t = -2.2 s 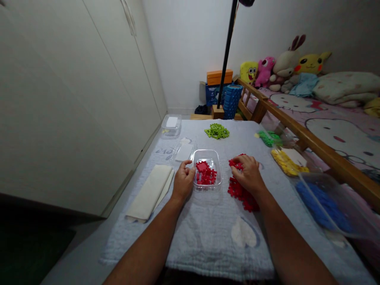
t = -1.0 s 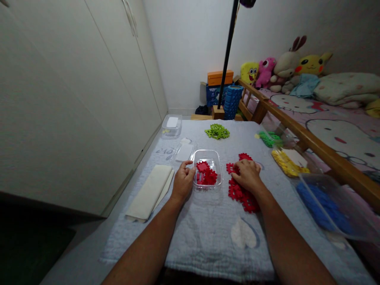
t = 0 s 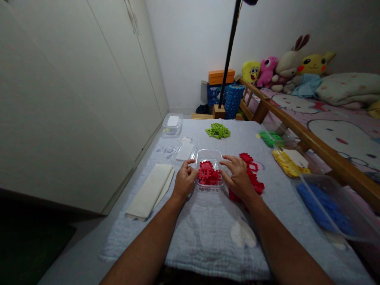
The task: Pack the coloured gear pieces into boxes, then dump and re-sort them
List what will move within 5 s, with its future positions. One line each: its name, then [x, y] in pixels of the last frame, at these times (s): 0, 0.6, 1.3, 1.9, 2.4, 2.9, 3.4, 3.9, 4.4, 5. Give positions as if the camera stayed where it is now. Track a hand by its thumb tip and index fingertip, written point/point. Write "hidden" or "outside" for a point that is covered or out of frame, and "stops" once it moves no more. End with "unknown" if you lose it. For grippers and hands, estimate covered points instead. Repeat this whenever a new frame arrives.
red solid square gear piece: [245, 158] [245, 158] [243, 160] [239, 160] [229, 154] [208, 164] [208, 164] [208, 164] [208, 164] hidden
right hand: [222, 169]/[219, 163] [248, 164]/[248, 161] [248, 163]/[247, 164] [243, 165]/[239, 161] [233, 161]/[230, 159] [217, 172]/[212, 169] [231, 165]/[227, 164] [241, 167]/[240, 164] [241, 161]/[239, 159] [230, 162]/[228, 160]

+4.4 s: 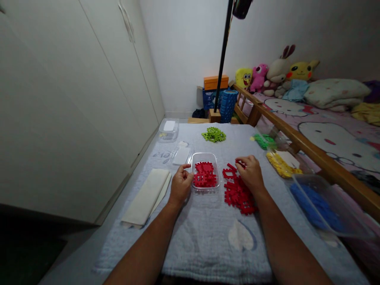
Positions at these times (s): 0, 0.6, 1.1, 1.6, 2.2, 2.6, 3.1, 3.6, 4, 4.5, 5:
red open-frame gear piece: [228, 174] [228, 174] [228, 172] [205, 165] [206, 167] hidden hidden hidden hidden hidden hidden
red stick piece: [232, 167] hidden hidden hidden [231, 166] [225, 160] [214, 165] hidden hidden hidden hidden
small red square ring gear: [249, 171] [249, 171] [249, 171] [249, 171] [249, 171] [249, 171] [249, 171] [248, 169] [238, 165] [209, 165] hidden
right hand: [237, 163]/[234, 162] [226, 165]/[224, 163] [227, 176]/[229, 176] [213, 170]/[210, 167] [235, 169]/[233, 167] [227, 165]/[224, 163] [219, 167]/[215, 162] [247, 171]/[248, 168] [238, 161]/[236, 162] [214, 159]/[211, 160] [237, 162]/[235, 161]

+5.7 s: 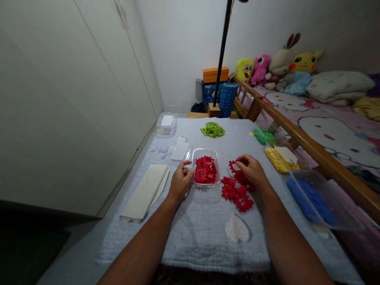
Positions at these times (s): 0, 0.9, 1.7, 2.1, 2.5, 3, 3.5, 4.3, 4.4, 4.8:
red stick piece: hidden hidden hidden [227, 182] [227, 182] [227, 182] [227, 179] [229, 169] stops
right hand: [236, 162]/[237, 163] [230, 155]/[228, 156] [239, 170]/[239, 170] [237, 177]/[237, 177] [239, 181]/[237, 178] [233, 178]/[233, 175] [222, 209]/[221, 187] [251, 177]/[249, 167] [256, 184]/[252, 173] [252, 178]/[252, 177]

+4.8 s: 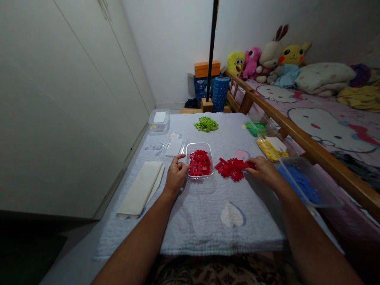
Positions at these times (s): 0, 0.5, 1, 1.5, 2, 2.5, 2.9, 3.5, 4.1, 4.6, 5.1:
small red block: [250, 165] [213, 165] hidden hidden hidden hidden hidden hidden hidden hidden hidden
small red cube: hidden [252, 169] [252, 169] [250, 169] [231, 162] hidden hidden hidden hidden hidden hidden
small red block: hidden hidden hidden hidden hidden hidden hidden [238, 160] [214, 158] hidden hidden
right hand: [246, 168]/[245, 168] [215, 167]/[211, 165] [209, 162]/[205, 158] [250, 167]/[247, 162] [231, 164]/[230, 162] [219, 158]/[215, 155] [236, 162]/[235, 160] [240, 162]/[234, 161] [218, 159]/[211, 157] [236, 153]/[231, 151] [238, 158]/[236, 155]

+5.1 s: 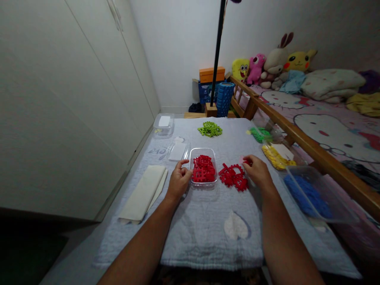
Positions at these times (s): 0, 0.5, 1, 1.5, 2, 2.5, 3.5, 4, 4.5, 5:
small red cube: [245, 162] [204, 171] hidden hidden hidden hidden hidden hidden hidden hidden
right hand: [243, 164]/[241, 162] [206, 174]/[201, 169] [231, 161]/[227, 159] [207, 174]/[202, 172] [198, 181]/[196, 180] [233, 167]/[229, 165] [208, 170]/[204, 166] [226, 171]/[220, 168] [226, 177]/[223, 175] [229, 172]/[225, 174]

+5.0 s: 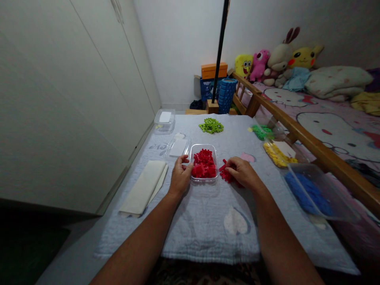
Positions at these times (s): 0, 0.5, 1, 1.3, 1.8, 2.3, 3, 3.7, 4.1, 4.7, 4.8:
red stick piece: [225, 162] [225, 162] [225, 162] [225, 162] [225, 162] [225, 162] [225, 162] [226, 158] [208, 158] hidden hidden
right hand: [229, 169]/[226, 171] [230, 170]/[228, 172] [210, 173]/[209, 170] [228, 163]/[226, 164] [229, 179]/[227, 178] [217, 170]/[210, 167] [234, 161]/[231, 161] [230, 160]/[227, 161] [209, 159]/[208, 160] [223, 156]/[221, 156] [226, 161]/[222, 160]

